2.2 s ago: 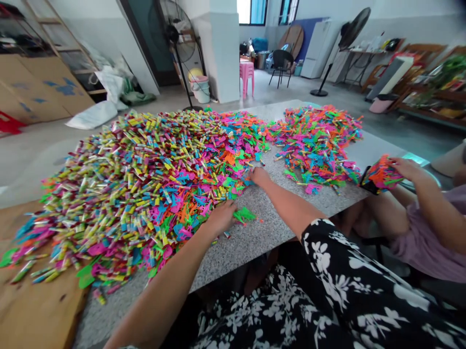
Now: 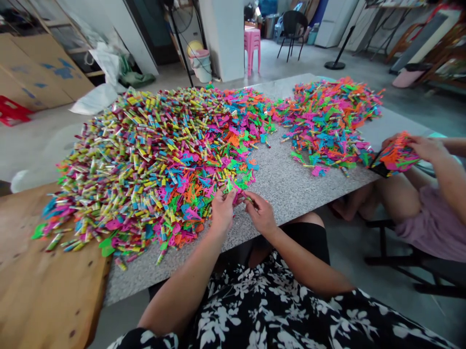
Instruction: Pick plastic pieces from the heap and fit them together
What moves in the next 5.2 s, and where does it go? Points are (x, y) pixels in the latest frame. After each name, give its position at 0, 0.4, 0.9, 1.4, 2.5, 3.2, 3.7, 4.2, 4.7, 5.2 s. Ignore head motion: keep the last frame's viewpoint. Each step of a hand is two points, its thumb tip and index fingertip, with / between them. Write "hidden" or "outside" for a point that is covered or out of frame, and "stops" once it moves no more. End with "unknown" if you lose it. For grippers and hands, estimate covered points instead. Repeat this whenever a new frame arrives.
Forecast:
green plastic piece: hidden hidden hidden (219, 183) (225, 183) (237, 192) hidden hidden hidden hidden
green plastic piece: hidden hidden hidden hidden hidden hidden (228, 203) (225, 193) (229, 183) (231, 183)
left hand: (236, 189)/(232, 188) (244, 193)/(241, 194) (243, 190)/(239, 179) (223, 189)/(220, 188) (232, 189)/(229, 186) (246, 199)/(240, 197) (226, 188)/(228, 194) (221, 187)/(217, 188) (225, 179)/(224, 182) (229, 181)/(225, 185)
right hand: (245, 203)/(242, 193) (249, 206)/(247, 199) (279, 165)/(276, 163) (243, 185)/(238, 183) (242, 186)/(239, 184) (249, 191)/(248, 190) (273, 161)/(272, 161) (237, 182)/(237, 183) (233, 192)/(236, 192) (237, 189)/(239, 192)

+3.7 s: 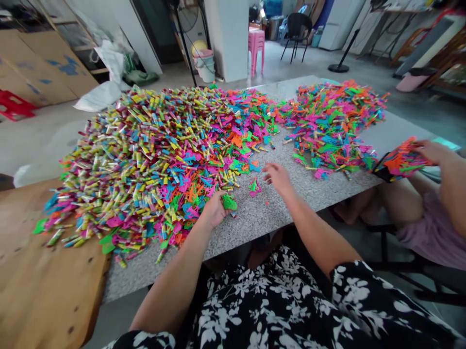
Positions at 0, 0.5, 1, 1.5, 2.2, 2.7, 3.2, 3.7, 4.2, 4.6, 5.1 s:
green plastic piece: (229, 203) (226, 193) (231, 183) (233, 183) (247, 184) hidden hidden hidden hidden hidden hidden
yellow foil tube: hidden hidden hidden hidden hidden hidden hidden (237, 181) (234, 186) (235, 192) (244, 198)
left hand: (227, 188)/(229, 194) (223, 187)/(219, 188) (227, 179)/(225, 182) (231, 181)/(226, 185) (242, 185)/(235, 186) (262, 193)/(252, 187) (226, 201)/(217, 194) (218, 188)/(214, 187) (219, 184)/(217, 185) (220, 183)/(218, 185) (232, 189)/(232, 189)
right hand: (275, 162)/(274, 162) (238, 182)/(238, 183) (234, 192)/(238, 192) (238, 189)/(241, 192) (250, 190)/(251, 190) (294, 150)/(290, 151) unknown

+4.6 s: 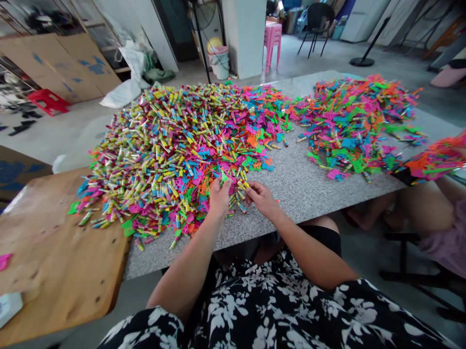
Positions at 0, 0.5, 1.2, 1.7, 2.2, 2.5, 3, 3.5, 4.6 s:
yellow foil tube: (247, 187) (255, 193) (248, 186) (247, 183) (247, 180) (247, 180) (247, 187) (300, 166) hidden
pink plastic piece: hidden hidden (222, 179) (229, 179) (231, 177) (232, 177) (233, 182) (291, 154) hidden
left hand: (233, 178)/(230, 179) (243, 185)/(243, 185) (231, 182)/(227, 183) (238, 178)/(234, 176) (239, 177)/(236, 177) (241, 179)/(237, 179) (242, 182)/(238, 183) (232, 185)/(228, 177) (226, 175)/(223, 172)
right hand: (244, 190)/(243, 188) (257, 195)/(255, 195) (247, 188)/(244, 185) (249, 184)/(245, 183) (252, 180)/(248, 178) (251, 182)/(246, 179) (249, 191)/(246, 184) (299, 167)/(300, 166) (246, 188)/(244, 185)

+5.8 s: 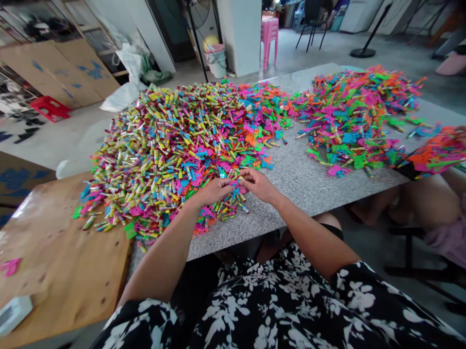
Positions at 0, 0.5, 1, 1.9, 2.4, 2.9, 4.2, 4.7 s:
pink plastic piece: (234, 184) (234, 186) (247, 202) hidden hidden hidden hidden hidden
yellow foil tube: (242, 178) (245, 182) (251, 194) hidden hidden hidden hidden hidden
bunch of blue and green plastic pieces: hidden hidden hidden hidden (211, 152) (202, 173) (217, 188) (224, 188)
left hand: (236, 188)/(235, 192) (238, 189)/(236, 195) (243, 194)/(242, 199) (227, 168)/(232, 166) (221, 155)/(216, 160) (222, 174)/(219, 184) (234, 190)/(232, 194) (240, 191)/(237, 199)
right hand: (238, 182)/(236, 177) (240, 186)/(238, 182) (248, 197)/(247, 196) (246, 186)/(244, 186) (244, 189)/(244, 184) (247, 174)/(249, 175) (247, 182)/(244, 180) (257, 189)/(253, 188)

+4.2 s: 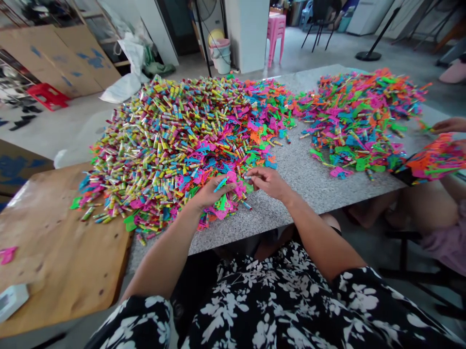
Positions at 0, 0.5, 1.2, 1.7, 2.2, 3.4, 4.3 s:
bunch of blue and green plastic pieces: (221, 183) (226, 184) (212, 176) (213, 176) (213, 176) (222, 179) (235, 184)
pink plastic piece: hidden hidden hidden (232, 175) (234, 173) (242, 176) (252, 198)
left hand: (238, 186)/(235, 191) (243, 187)/(239, 196) (231, 174)/(230, 181) (231, 172)/(234, 181) (234, 174)/(235, 181) (241, 177)/(243, 187) (254, 191)/(242, 209)
right hand: (250, 179)/(247, 177) (259, 186)/(256, 185) (243, 206)/(245, 205) (247, 181)/(249, 178) (250, 181)/(251, 177) unknown

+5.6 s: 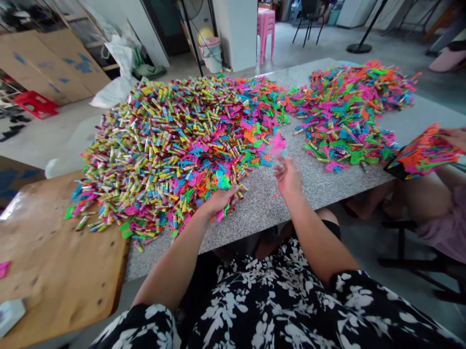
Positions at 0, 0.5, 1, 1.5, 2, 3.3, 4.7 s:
bunch of blue and green plastic pieces: (223, 180) (230, 183) (219, 183) (235, 197) (237, 199) hidden hidden
pink plastic piece: (277, 144) (285, 134) stops
pink plastic piece: hidden hidden hidden hidden hidden (231, 188) (235, 178)
left hand: (241, 185)/(243, 200) (239, 190)/(233, 205) (222, 188)/(219, 197) (234, 199)/(223, 205) (236, 202)/(224, 207) (226, 187)/(224, 183) (234, 182)/(230, 177)
right hand: (277, 159)/(274, 160) (232, 179)/(234, 184) (243, 189)/(245, 185) (239, 186)/(234, 185) (242, 187)/(237, 188) (237, 191)/(240, 191) (243, 180)/(247, 182)

